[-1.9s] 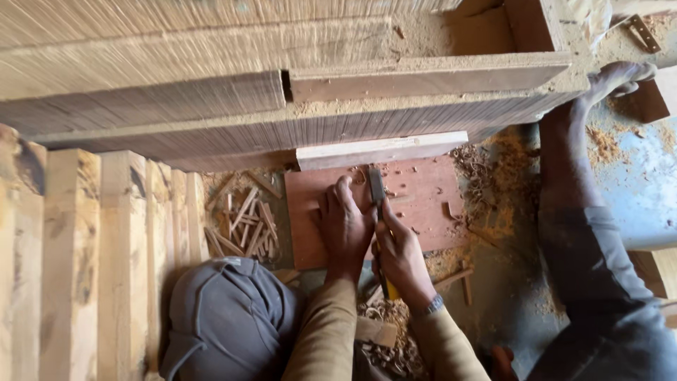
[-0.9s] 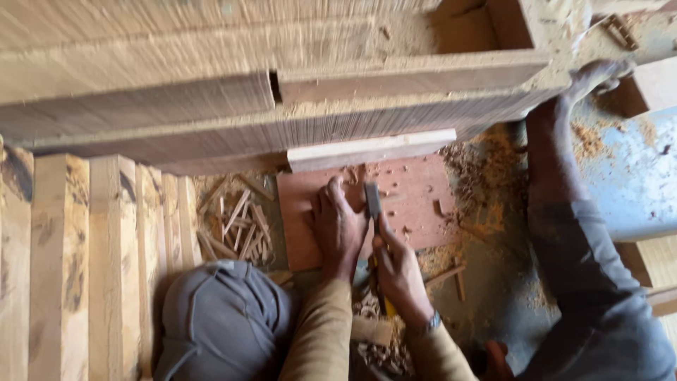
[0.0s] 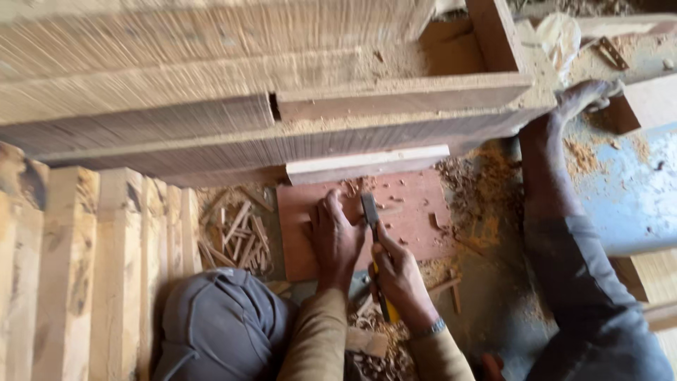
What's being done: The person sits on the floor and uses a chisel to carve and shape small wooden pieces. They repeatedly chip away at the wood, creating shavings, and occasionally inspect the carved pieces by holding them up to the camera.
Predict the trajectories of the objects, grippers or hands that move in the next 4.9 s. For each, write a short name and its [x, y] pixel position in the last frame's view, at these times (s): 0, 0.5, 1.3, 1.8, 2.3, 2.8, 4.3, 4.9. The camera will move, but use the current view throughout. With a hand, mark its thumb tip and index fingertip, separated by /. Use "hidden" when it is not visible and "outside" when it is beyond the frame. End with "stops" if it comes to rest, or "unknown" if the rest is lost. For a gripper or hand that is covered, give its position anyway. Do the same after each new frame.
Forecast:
chisel with yellow and black handle: [378, 257] [381, 248] [380, 242] [409, 235] [452, 306] [455, 296] [574, 292] [563, 291]
thin wooden stick: [360, 193] [364, 191] [360, 192] [365, 197] [352, 188] [346, 206] hidden hidden
left hand: [371, 210]/[339, 187] [368, 213]/[338, 189] [370, 215]/[337, 189] [372, 214]/[340, 186] [338, 192]/[337, 184] [330, 202]/[319, 186] [464, 312]/[467, 276] [434, 267]/[445, 257]
right hand: [375, 240]/[373, 216] [377, 233]/[375, 213] [376, 229]/[376, 209] [413, 227]/[407, 205] [452, 300]/[452, 265] [455, 292]/[457, 257] [576, 298]/[565, 268] [564, 294]/[553, 269]

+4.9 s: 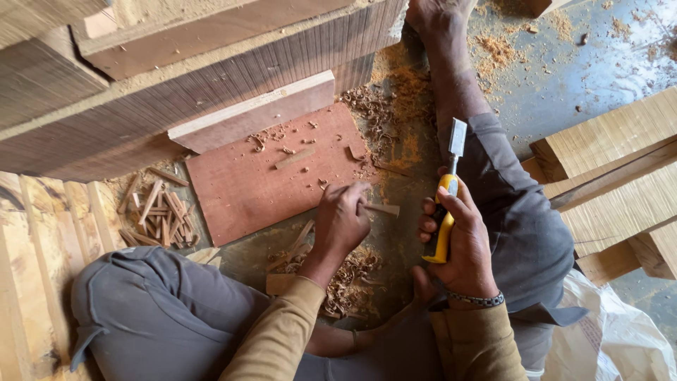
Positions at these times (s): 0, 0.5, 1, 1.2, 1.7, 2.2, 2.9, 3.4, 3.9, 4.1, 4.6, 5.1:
chisel with yellow and black handle: [449, 188] [424, 192] [405, 195] [397, 194] [361, 207] [365, 205] [364, 204] [363, 204] [353, 205] [342, 207] [345, 198] [335, 134]
small wooden peg strip: [379, 208] [292, 158] [266, 146] [270, 144] [265, 147] [264, 143] [274, 142] [260, 142] [276, 143] [275, 135] [255, 176] [273, 181]
left hand: [356, 200]/[365, 188] [282, 172]/[279, 161] [270, 158]/[265, 155] [281, 162]/[262, 150] [282, 165]/[256, 147] [268, 157]/[262, 149] [279, 165]/[276, 158] [262, 155]/[256, 145] [267, 147]/[263, 142] [277, 140]/[269, 127] [264, 168]/[263, 165] [279, 177]/[277, 173]
right hand: [444, 190]/[441, 170] [417, 197]/[415, 185] [401, 200]/[396, 185] [392, 200]/[390, 184] [354, 216]/[355, 191] [357, 215]/[361, 190] [354, 213]/[360, 188] [353, 220]/[363, 189] [351, 228]/[353, 183] [347, 230]/[338, 193] [331, 207]/[341, 178] [318, 141]/[323, 138]

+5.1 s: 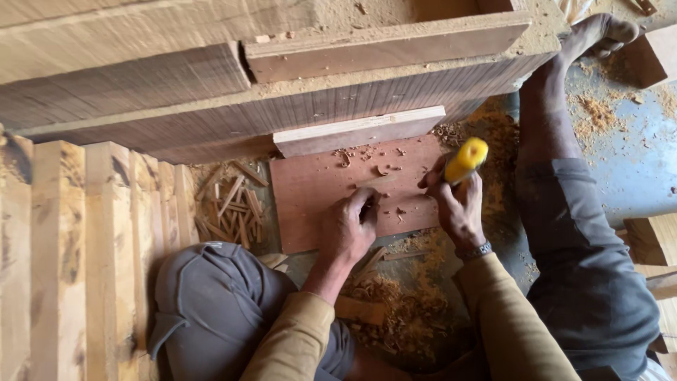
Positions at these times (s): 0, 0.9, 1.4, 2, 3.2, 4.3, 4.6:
chisel with yellow and black handle: [453, 171] [502, 154] [485, 174] [475, 175] [474, 177] [452, 174] [452, 184]
small wooden peg strip: [369, 203] [385, 199] [393, 201] stops
left hand: [375, 201]/[375, 196] [390, 201]/[387, 197] [396, 203]/[395, 197] [397, 203]/[398, 197] [395, 203]/[395, 197] [389, 208]/[393, 204] [386, 203]/[390, 199]
right hand: [435, 176]/[435, 172] [479, 140]/[481, 154] [462, 158]/[461, 179] [453, 159]/[455, 178] [452, 162]/[451, 183] [431, 162]/[435, 175] [423, 160]/[429, 179]

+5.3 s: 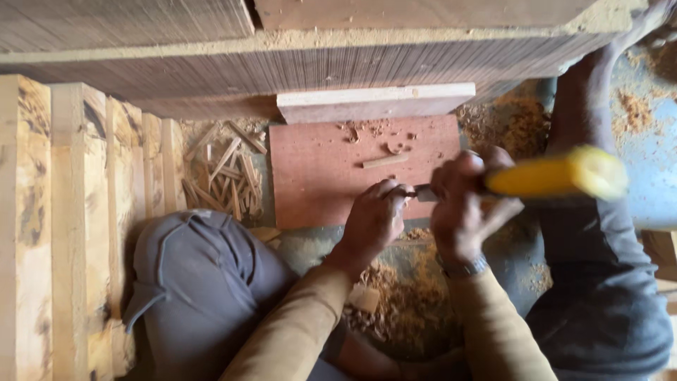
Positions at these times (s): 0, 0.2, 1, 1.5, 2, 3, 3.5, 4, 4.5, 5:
chisel with yellow and black handle: [495, 182] [496, 185] [617, 249] [633, 255] [624, 235] [610, 223] [606, 220] [611, 215] [615, 216] [625, 215]
small wooden peg strip: [406, 194] [407, 197] hidden hidden [395, 253] [398, 297] [425, 347] [384, 269] [381, 277] hidden
flat brown wooden block: [363, 297] [363, 297] [363, 297] [363, 297] [363, 297] [417, 297] [440, 343] [404, 269] [392, 273] hidden
flat wooden strip: [399, 248] [399, 248] [399, 248] [356, 258] [359, 253] [366, 244] stops
pile of curly wood shavings: [391, 305] [391, 305] [391, 305] [391, 305] [391, 305] [391, 305] [388, 282] [406, 298] [406, 297] [398, 291]
left hand: [396, 204]/[408, 193] [397, 206]/[408, 193] [387, 266]/[378, 271] [406, 270]/[395, 263] [403, 258]/[388, 261] [392, 286]/[387, 288] [403, 329]/[405, 333] [371, 270]/[375, 273] [365, 262]/[362, 265] [336, 249]/[335, 254]
right hand: [473, 159]/[473, 184] [477, 157]/[475, 184] [569, 230]/[579, 239] [595, 230]/[605, 244] [583, 213]/[594, 224] [576, 203]/[584, 213] [575, 198]/[582, 208] [578, 202]/[588, 210] [582, 198]/[586, 210] [595, 196]/[600, 205]

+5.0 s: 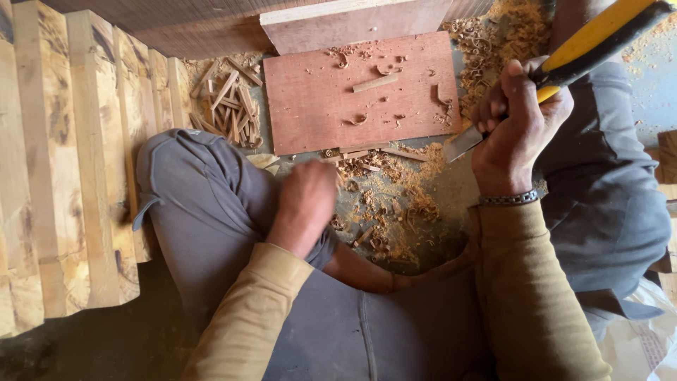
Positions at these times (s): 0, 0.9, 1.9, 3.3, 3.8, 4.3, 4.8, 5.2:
chisel with yellow and black handle: [544, 77] [559, 74] [576, 77] [639, 134] [609, 137] [595, 135] [597, 133] [578, 143]
small wooden peg strip: hidden hidden hidden hidden hidden [67, 353] [60, 343] [55, 337]
pile of curly wood shavings: [383, 212] [356, 191] [349, 176] [332, 305] stops
left hand: [324, 175]/[325, 182] [420, 223]/[421, 227] [366, 210]/[365, 214] [502, 227]/[490, 211] [404, 197]/[396, 188] [311, 186]/[309, 179] [436, 192]/[423, 181] [372, 223]/[358, 213]
right hand: [515, 64]/[523, 74] [534, 58]/[529, 88] [552, 59]/[546, 84] [605, 116]/[599, 142] [584, 113]/[573, 146] [566, 116]/[566, 141] [565, 119]/[564, 146] [553, 124]/[552, 147]

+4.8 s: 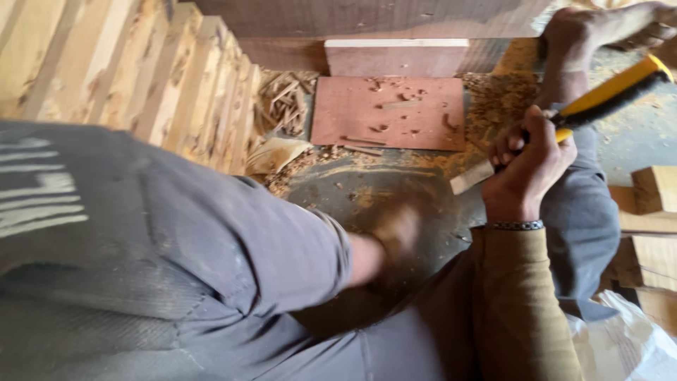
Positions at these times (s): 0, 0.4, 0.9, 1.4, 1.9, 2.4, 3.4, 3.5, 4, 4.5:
chisel with yellow and black handle: [556, 122] [546, 132] [559, 132] [564, 126] [551, 122] [598, 137] [590, 136] [584, 134] [563, 124] [558, 117]
small wooden peg strip: [135, 217] [128, 218] [117, 219] [106, 219] [113, 214] hidden hidden hidden hidden hidden
flat brown wooden block: [159, 213] [155, 218] [152, 187] [137, 217] [144, 212] [229, 196] [388, 167] stops
left hand: [440, 165]/[431, 164] [385, 205]/[374, 199] [375, 192]/[368, 181] [334, 225]/[335, 217] [290, 210]/[293, 202] outside/[382, 2] [387, 156]/[373, 154] [391, 151]/[379, 147] [394, 173]/[390, 173] [401, 151]/[398, 145]
right hand: [535, 111]/[534, 131] [529, 117]/[528, 134] [539, 117]/[535, 136] [545, 110]/[544, 128] [531, 111]/[531, 131] [576, 117]/[576, 136] [571, 122]/[571, 134] [566, 121]/[568, 131] [545, 116]/[547, 125] [542, 110]/[541, 121]

